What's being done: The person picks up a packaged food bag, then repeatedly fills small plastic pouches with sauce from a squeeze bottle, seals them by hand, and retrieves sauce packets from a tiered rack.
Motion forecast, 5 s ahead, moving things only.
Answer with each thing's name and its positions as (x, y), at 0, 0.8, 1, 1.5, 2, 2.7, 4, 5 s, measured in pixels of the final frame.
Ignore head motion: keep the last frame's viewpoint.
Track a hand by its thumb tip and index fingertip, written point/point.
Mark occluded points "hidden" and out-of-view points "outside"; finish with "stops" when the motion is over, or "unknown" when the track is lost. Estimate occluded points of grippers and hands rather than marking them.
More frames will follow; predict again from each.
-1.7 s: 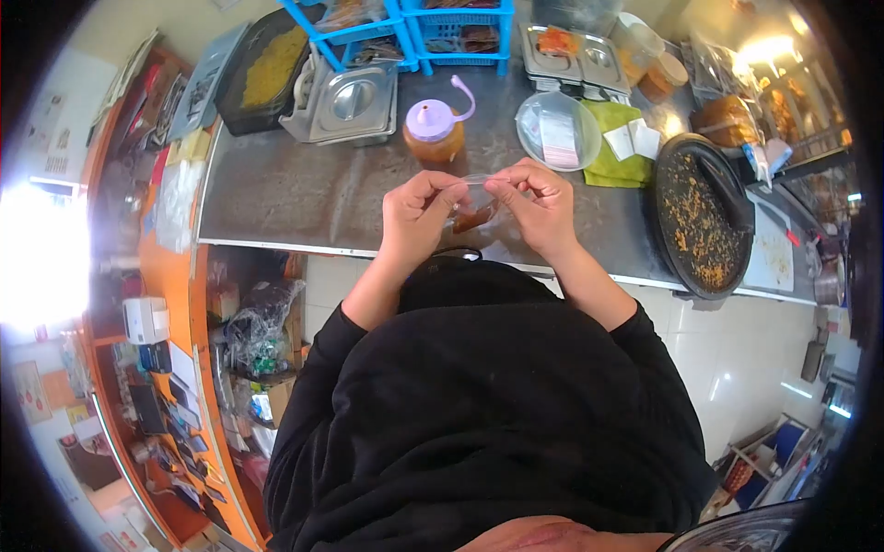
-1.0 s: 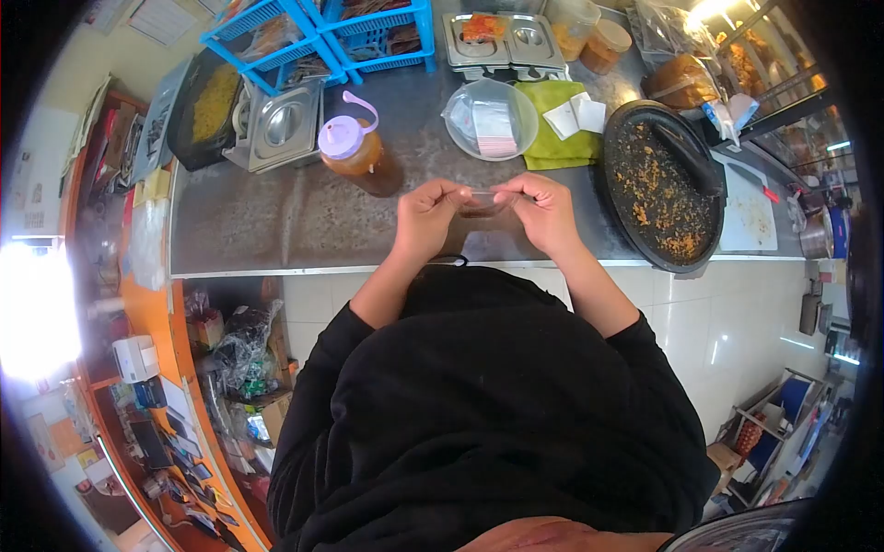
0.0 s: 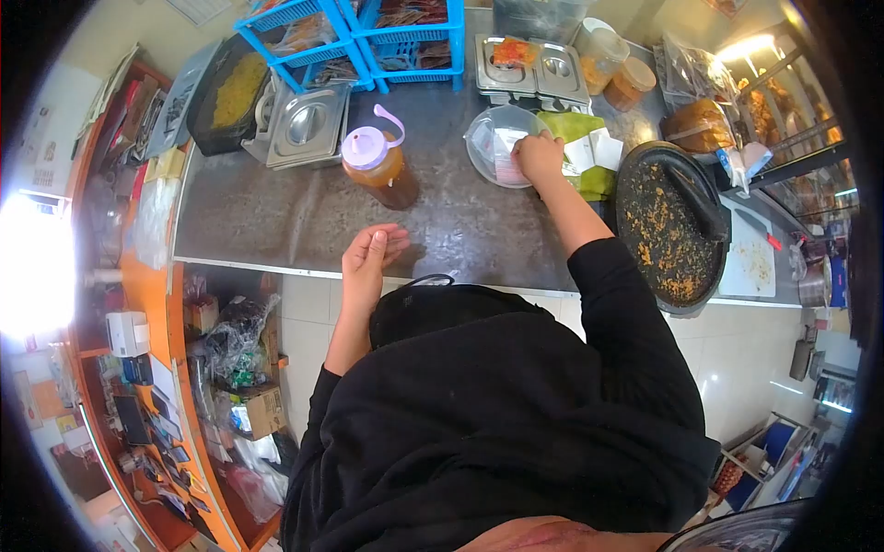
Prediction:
sauce squeeze bottle with purple cap: (377, 166) (377, 166) (377, 166) (377, 166) (373, 177) (328, 150) (398, 164) (398, 164)
small clear zip pouch: (508, 144) (395, 247) (395, 251) (358, 286) (321, 271) (321, 255) (350, 247) (513, 244)
left hand: (380, 231)/(395, 229) (396, 247)/(394, 259) (388, 251)/(382, 266) (375, 282)/(382, 254) (330, 256)/(294, 209) (336, 259)/(289, 198) (344, 233)/(351, 187) (500, 233)/(497, 229)
right hand: (519, 153)/(518, 153) (399, 253)/(401, 243) (397, 249)/(397, 238) (365, 262)/(364, 253) (370, 206)/(380, 154) (347, 155)/(312, 165) (410, 188)/(447, 152) (524, 237)/(525, 233)

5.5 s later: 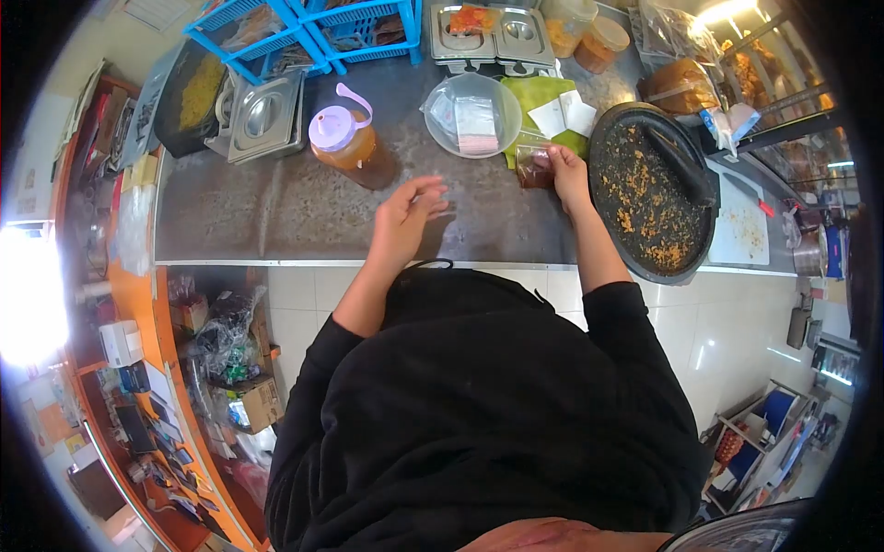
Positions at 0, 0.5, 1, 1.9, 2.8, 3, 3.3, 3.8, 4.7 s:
sauce squeeze bottle with purple cap: (349, 146) (349, 146) (349, 146) (349, 146) (339, 155) (328, 157) (319, 135) (285, 129) (377, 129)
small clear zip pouch: hidden (472, 120) (365, 211) (348, 235) (301, 231) (299, 230) (302, 227) (313, 231) (305, 227)
left hand: (431, 192)/(436, 178) (360, 224)/(370, 215) (360, 227)/(363, 236) (331, 238)/(332, 248) (304, 237)/(301, 216) (303, 239)/(293, 218) (301, 239)/(290, 219) (309, 244)/(304, 225) (287, 216)/(297, 184)
right hand: (549, 147)/(543, 147) (482, 121)/(482, 121) (361, 216)/(366, 203) (335, 236)/(334, 228) (341, 178)/(348, 128) (351, 170)/(317, 135) (341, 143)/(295, 150) (302, 149)/(266, 165) (360, 165)/(393, 116)

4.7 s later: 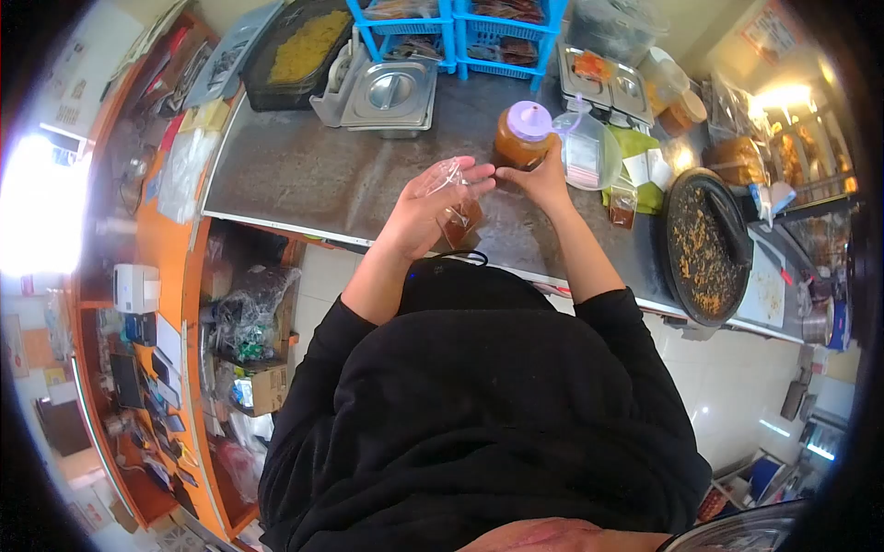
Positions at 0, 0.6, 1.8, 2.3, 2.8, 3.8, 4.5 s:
small clear zip pouch: (456, 207) (541, 223) (619, 217) (619, 217) hidden hidden hidden
small clear zip pouch: hidden hidden hidden (612, 126) (411, 134) (297, 148) (303, 144)
left hand: (463, 188)/(471, 162) (538, 203)/(539, 198) (526, 209)/(528, 211) (509, 212)/(510, 214) (396, 166)/(407, 169) (290, 160)/(299, 159) (296, 156)/(304, 155)
right hand: (503, 167)/(540, 132) (566, 211)/(563, 205) (606, 165)/(604, 163) (619, 129)/(619, 124) (423, 137)/(429, 131) outside outside

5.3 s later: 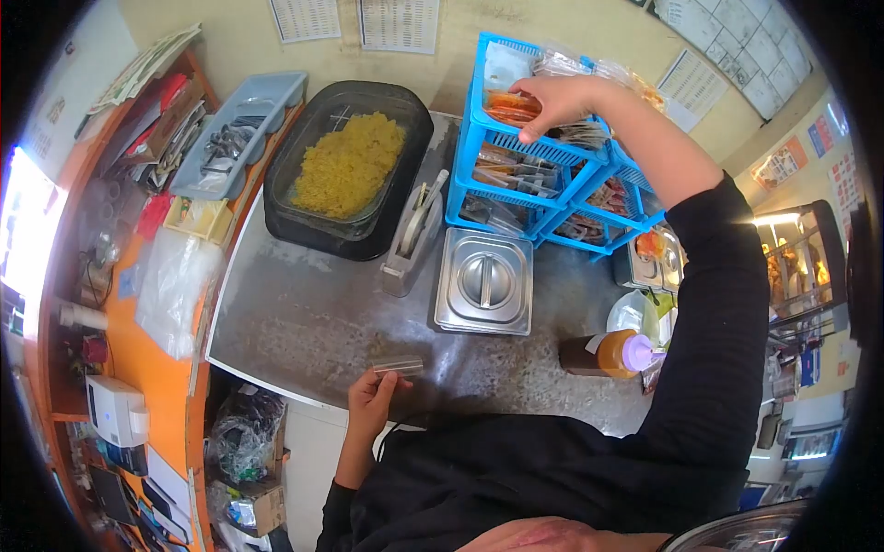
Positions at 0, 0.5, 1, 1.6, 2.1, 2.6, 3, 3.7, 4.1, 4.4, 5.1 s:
small clear zip pouch: (396, 359) (397, 357) (400, 353) (401, 350) (397, 347) (394, 351) (397, 351) (402, 347) (403, 351) (425, 376) (526, 430)
left hand: (392, 375)/(401, 370) (394, 372)/(401, 371) (396, 370)/(405, 367) (397, 367)/(406, 365) (394, 368)/(403, 368) (390, 369)/(399, 365) (392, 367)/(400, 365) (398, 363)/(406, 363) (398, 371)/(405, 371) (415, 397)/(423, 397) (521, 445)/(521, 441)
right hand: (523, 143)/(515, 97) (523, 130)/(510, 100) (523, 113)/(521, 107) (525, 125)/(522, 112) (520, 116)/(512, 91) (515, 108)/(505, 80) (522, 112)/(502, 95) (523, 131)/(497, 102) (582, 82)/(555, 42) (788, 209)/(704, 194) (672, 332)/(672, 325)

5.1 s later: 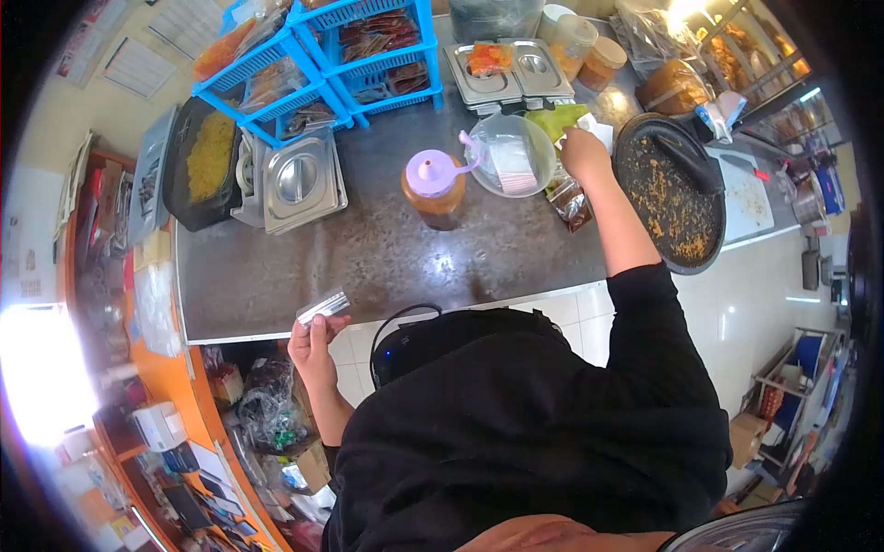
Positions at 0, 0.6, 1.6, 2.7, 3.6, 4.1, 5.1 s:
small clear zip pouch: (320, 299) (380, 307) (367, 418) outside outside outside (254, 551)
green cloth: (559, 131) (548, 137) (572, 148) stops
left hand: (315, 316)/(324, 313) (378, 326)/(387, 321) (357, 425)/(368, 419) outside outside outside (255, 551)/(260, 551)
right hand: (562, 141)/(564, 134) (550, 119)/(552, 123) (573, 106)/(576, 104) outside outside (217, 521)/(214, 518) outside

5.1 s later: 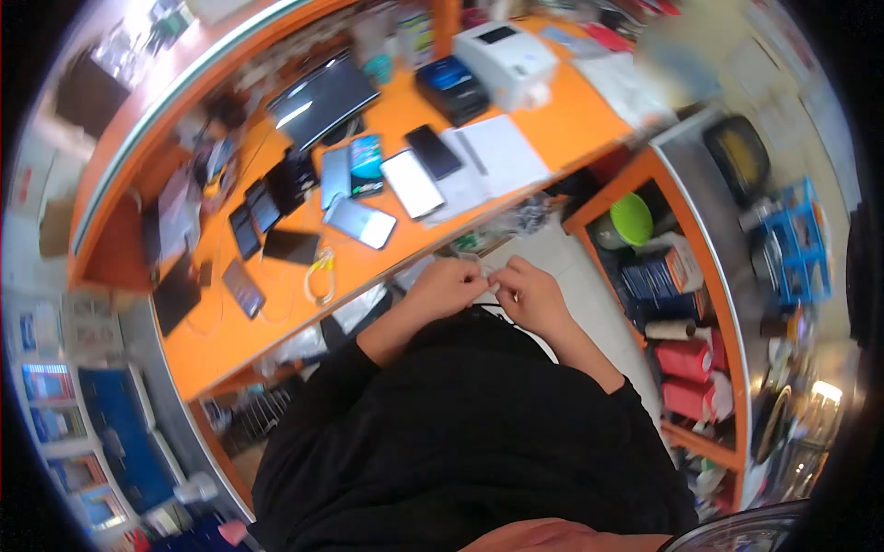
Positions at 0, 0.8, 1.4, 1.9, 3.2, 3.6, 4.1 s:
sauce squeeze bottle with purple cap: (784, 328) (784, 328) (784, 328) (786, 326) (826, 329) (807, 329) (788, 330)
small clear zip pouch: (485, 284) hidden hidden (782, 343) (795, 331) (795, 331) (802, 341)
left hand: (482, 283)/(474, 293) (696, 421)/(698, 417) (754, 385)/(755, 379) (783, 354)/(782, 344) (797, 339)/(796, 331) (797, 337)/(798, 324) (807, 336)/(806, 332)
right hand: (500, 294)/(498, 286) (718, 410)/(712, 408) (770, 378)/(762, 376) (779, 334)/(790, 328) (821, 333)/(823, 326) (801, 334)/(813, 326) (780, 335)/(791, 329)

